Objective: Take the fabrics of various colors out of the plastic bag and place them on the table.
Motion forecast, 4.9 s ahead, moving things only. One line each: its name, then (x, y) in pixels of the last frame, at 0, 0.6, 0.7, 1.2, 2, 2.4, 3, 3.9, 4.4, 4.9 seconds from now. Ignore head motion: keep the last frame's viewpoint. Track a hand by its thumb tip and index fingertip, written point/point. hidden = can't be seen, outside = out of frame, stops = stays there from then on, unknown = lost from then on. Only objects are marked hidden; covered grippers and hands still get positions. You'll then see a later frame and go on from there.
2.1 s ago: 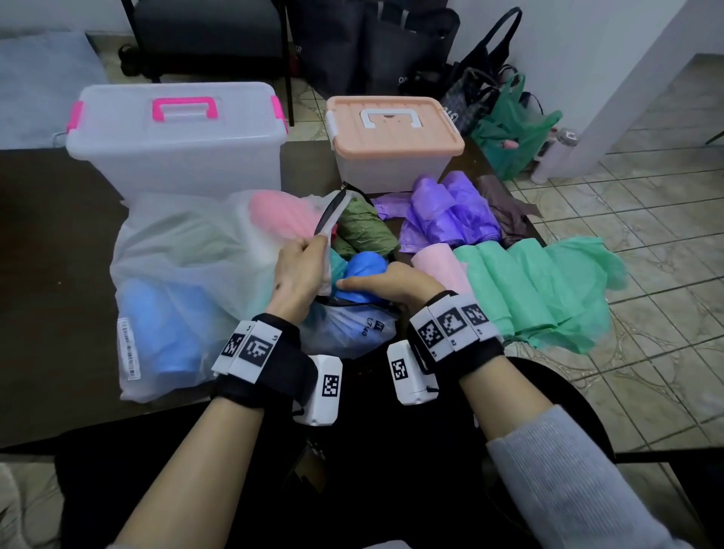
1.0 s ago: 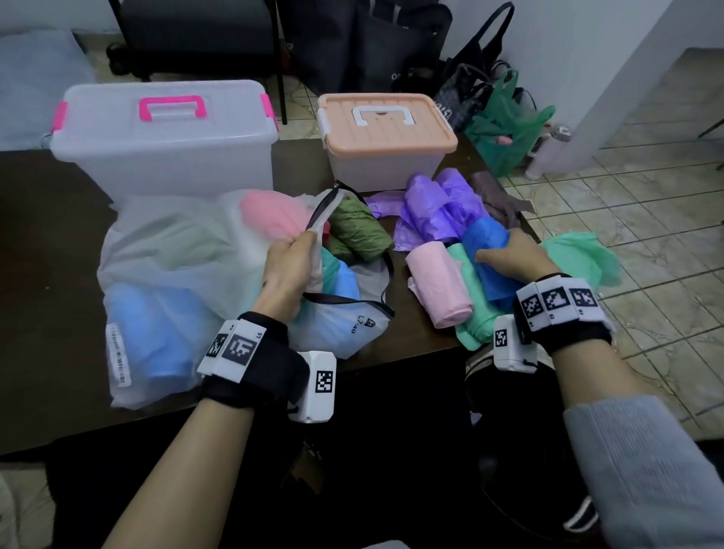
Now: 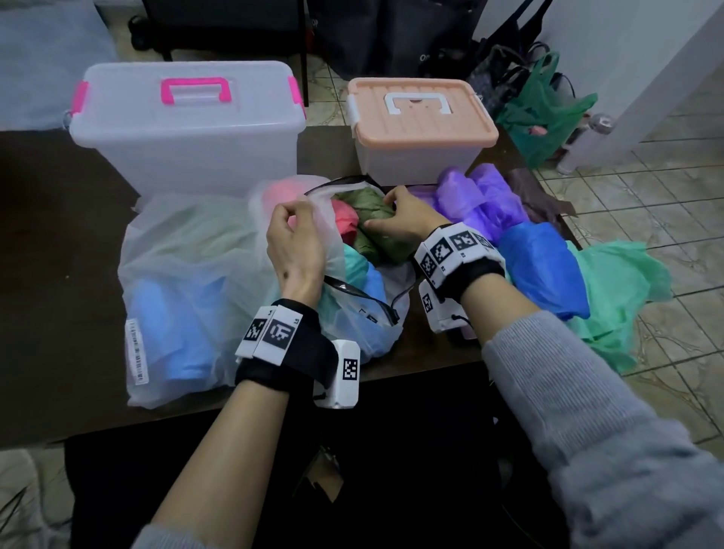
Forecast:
olive green fabric roll: (379, 223) (425, 233) (436, 211) (420, 194) (420, 221) stops
olive green fabric roll: (363, 243) (363, 243) (363, 243) (363, 243) (357, 229) (378, 218) (446, 189) (457, 214) stops
coral red fabric roll: (322, 213) (322, 213) (322, 213) (322, 213) (322, 213) (322, 213) (322, 213) (321, 215) (389, 217) (509, 258)
left hand: (301, 198)/(312, 215) (301, 199)/(314, 210) (301, 199)/(313, 212) (302, 201)/(315, 210) (299, 201)/(312, 211) (295, 201)/(310, 216) (294, 200)/(308, 217) (260, 213)/(273, 219) (268, 209)/(279, 220) (267, 207)/(283, 221)
right hand: (364, 227)/(386, 206) (411, 209)/(423, 211) (410, 184)/(429, 193) (403, 206)/(447, 197) (340, 228)/(347, 243) (367, 216)/(376, 226) (442, 210)/(470, 185) (311, 214)/(320, 200) (401, 205)/(403, 201) (512, 263)/(513, 270)

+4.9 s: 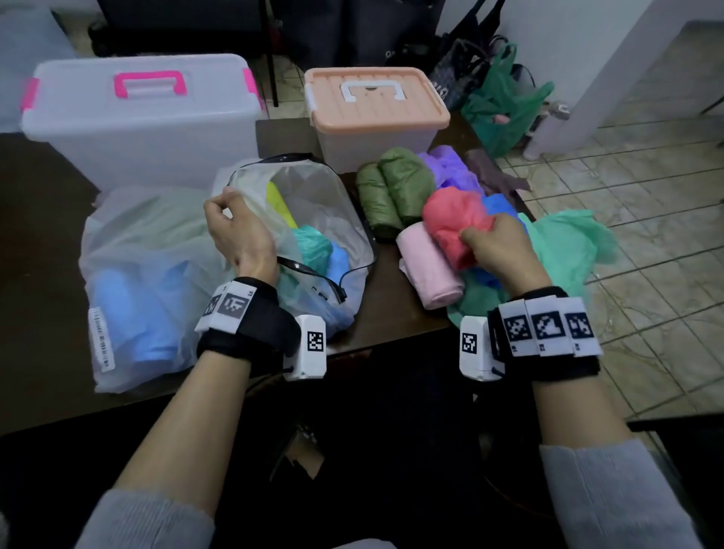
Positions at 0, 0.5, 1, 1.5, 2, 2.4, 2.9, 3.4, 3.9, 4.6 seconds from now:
translucent plastic zip bag: (215, 275) (213, 273) (189, 277) (188, 269) (209, 276) (210, 271) (215, 270) (215, 267) (213, 270) (206, 269)
teal fabric roll: (311, 251) (311, 251) (311, 251) (279, 234) (426, 114) (445, 157) (440, 165) (457, 166) stops
light blue fabric roll: (336, 272) (336, 272) (336, 272) (336, 272) (336, 272) (336, 272) (336, 272) (336, 272) (320, 270) (310, 259)
left hand: (225, 190)/(240, 203) (232, 194)/(245, 216) (206, 217)/(220, 240) (222, 228)/(245, 229) (236, 195)/(260, 202) (241, 197)/(265, 205) (251, 216)/(274, 222) (254, 225)/(277, 229) (251, 226)/(276, 231) (233, 226)/(257, 241)
right hand: (464, 232)/(467, 239) (432, 228)/(473, 207) (308, 231)/(312, 247) (246, 244)/(269, 242) (425, 87)/(428, 104) (434, 147)/(462, 146) (424, 154)/(457, 157) (415, 80)/(443, 110) (317, 257)/(334, 263) (293, 260)/(308, 254)

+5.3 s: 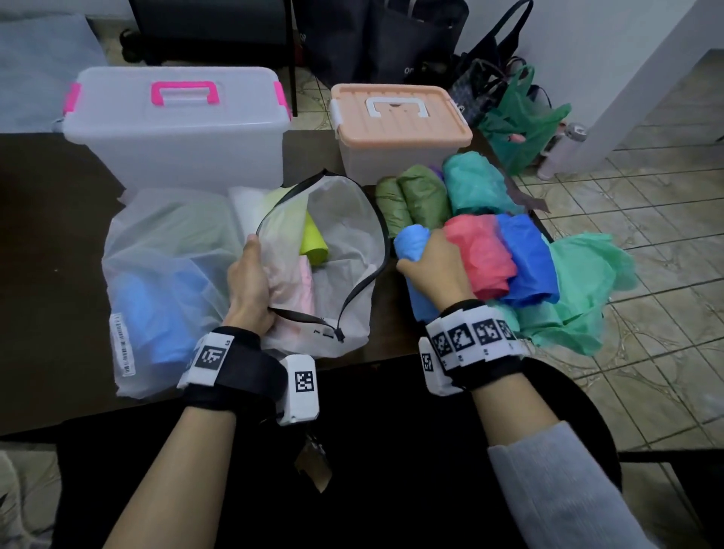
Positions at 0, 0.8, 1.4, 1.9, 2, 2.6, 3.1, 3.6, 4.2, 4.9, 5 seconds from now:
translucent plastic zip bag: (230, 277) (232, 276) (258, 278) (317, 260) (321, 240) (262, 172) (205, 288) (179, 288) (166, 296) stops
light blue fabric roll: (417, 269) (408, 284) stops
olive green fabric roll: hidden hidden hidden hidden hidden (368, 295) (368, 295) (343, 294) (346, 267) (430, 264) (428, 264)
left hand: (255, 232)/(275, 251) (266, 219)/(280, 248) (130, 269)/(116, 287) (259, 164)/(256, 190) (269, 114)/(273, 137) (148, 1)/(189, 20) (51, 229)/(54, 234) (299, 203)/(252, 211) (233, 229)/(240, 239) (209, 217)/(217, 232) (204, 207)/(217, 225)
right hand: (402, 262)/(422, 248) (391, 257)/(439, 223) (411, 241)/(428, 220) (411, 242)/(426, 222) (412, 241)/(426, 221) (413, 242)/(427, 220) (411, 233)/(424, 218) (372, 300)/(327, 246) (347, 287)/(357, 275) (420, 253)/(445, 245) (407, 234)/(446, 220)

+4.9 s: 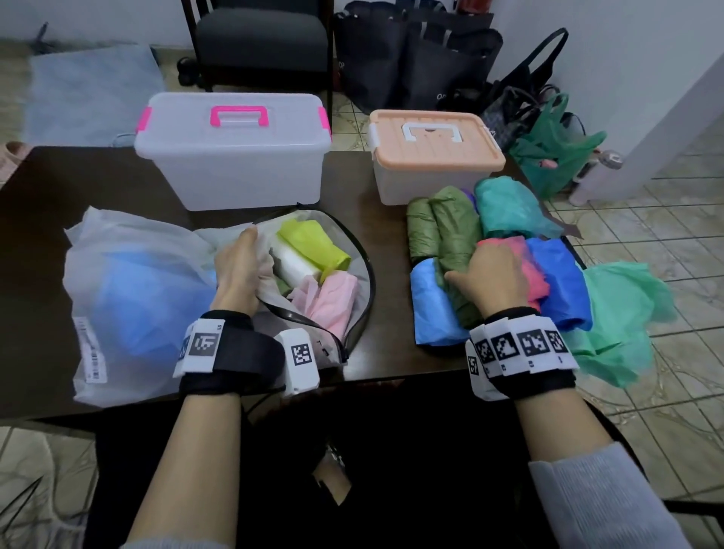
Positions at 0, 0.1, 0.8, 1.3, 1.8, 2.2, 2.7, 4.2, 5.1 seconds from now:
translucent plastic zip bag: (209, 297) (209, 296) (206, 300) (209, 301) (241, 287) (237, 286) (240, 283) (244, 282) (261, 277)
yellow-green fabric roll: (313, 246) (313, 246) (300, 233) (332, 229) (563, 189) (603, 271) (602, 288) stops
white fabric roll: (294, 265) (294, 265) (294, 265) (294, 265) (294, 265) (294, 265) (294, 265) (377, 223) (545, 186)
left hand: (254, 228)/(261, 242) (251, 219)/(261, 235) (235, 232)/(250, 238) (234, 231)/(237, 244) (273, 227)/(277, 236) (276, 227)/(278, 234) (280, 230)/(284, 234) (279, 232)/(290, 234) (295, 227)/(306, 232)
right hand: (450, 272)/(476, 266) (439, 253)/(477, 241) (307, 249)/(321, 230) (333, 232)/(341, 239) (550, 189)/(554, 197) (578, 279)/(586, 280) (611, 249)/(612, 255) (376, 206)/(382, 222) (541, 199)/(566, 195)

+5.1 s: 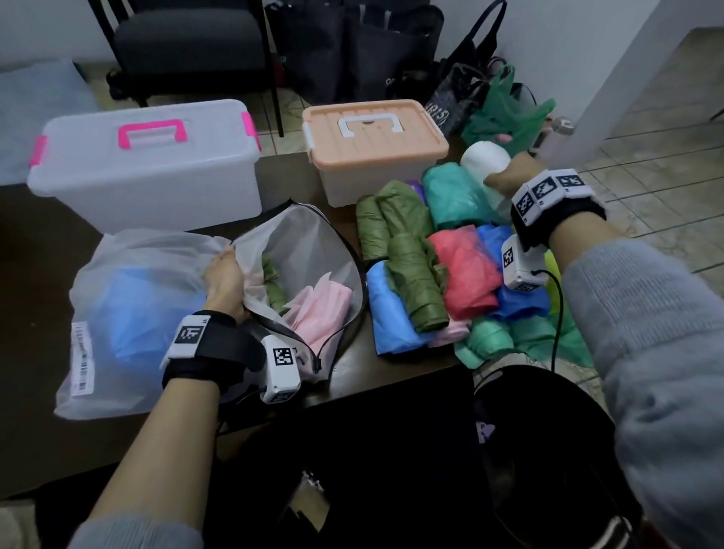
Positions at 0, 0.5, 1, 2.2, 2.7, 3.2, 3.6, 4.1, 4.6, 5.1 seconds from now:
translucent plastic zip bag: (204, 306) (203, 306) (203, 303) (192, 318) (198, 319) (199, 318) (198, 318) (199, 322) (195, 325) (213, 315)
white fabric roll: (486, 170) (488, 188) (491, 194) stops
pale pink fabric roll: (321, 314) (321, 314) (321, 314) (301, 310) (350, 206) (415, 189) (400, 202) (361, 207) stops
loose olive green fabric roll: (273, 285) (273, 285) (273, 285) (273, 285) (273, 285) (273, 285) (273, 285) (273, 285) (223, 284) (252, 276)
left hand: (234, 247)/(249, 250) (233, 245)/(250, 250) (239, 251)/(253, 252) (213, 259)/(230, 255) (212, 258)/(226, 256) (211, 257)/(227, 256) (214, 256)/(229, 257) (183, 235)/(209, 251) (153, 274)/(170, 281) (175, 270)/(197, 280)
right hand: (487, 182)/(513, 175) (480, 198)/(504, 205) (488, 168)/(510, 167) (286, 297)/(310, 283) (347, 185)/(361, 180) (414, 157)/(435, 156) (397, 194)/(430, 177) (275, 214)/(278, 233) (214, 288)/(228, 258) (241, 268)/(254, 253)

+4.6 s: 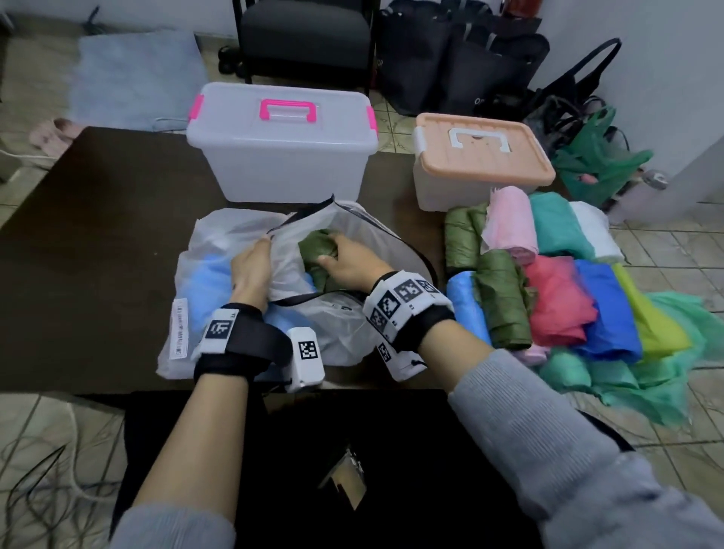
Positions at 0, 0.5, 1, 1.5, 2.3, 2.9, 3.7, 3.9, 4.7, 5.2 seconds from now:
translucent plastic zip bag: (288, 289) (304, 284) (331, 287) (346, 278) (341, 279) (316, 284) (317, 277) (323, 282) (336, 276) (336, 275)
loose olive green fabric roll: (320, 258) (353, 257) (411, 247) (565, 239) (559, 263) stops
loose sky blue fabric roll: (217, 294) (217, 294) (217, 294) (217, 294) (217, 294) (322, 290) (380, 250) (443, 202) (558, 195) (554, 207)
left hand: (268, 234)/(277, 244) (286, 235)/(297, 249) (303, 230)/(314, 243) (311, 230)/(320, 242) (304, 234)/(315, 246) (288, 253)/(298, 265) (284, 242)/(288, 254) (290, 245)/(292, 258) (299, 241)/(304, 253) (301, 240)/(308, 254)
right hand: (316, 260)/(328, 235) (345, 247)/(354, 236) (429, 230)/(410, 243) (567, 230)/(588, 215) (520, 190)/(545, 137) (334, 292)/(339, 299) (390, 202)/(371, 209) (492, 140)/(431, 151) (549, 187)/(597, 167) (542, 194)/(571, 189)

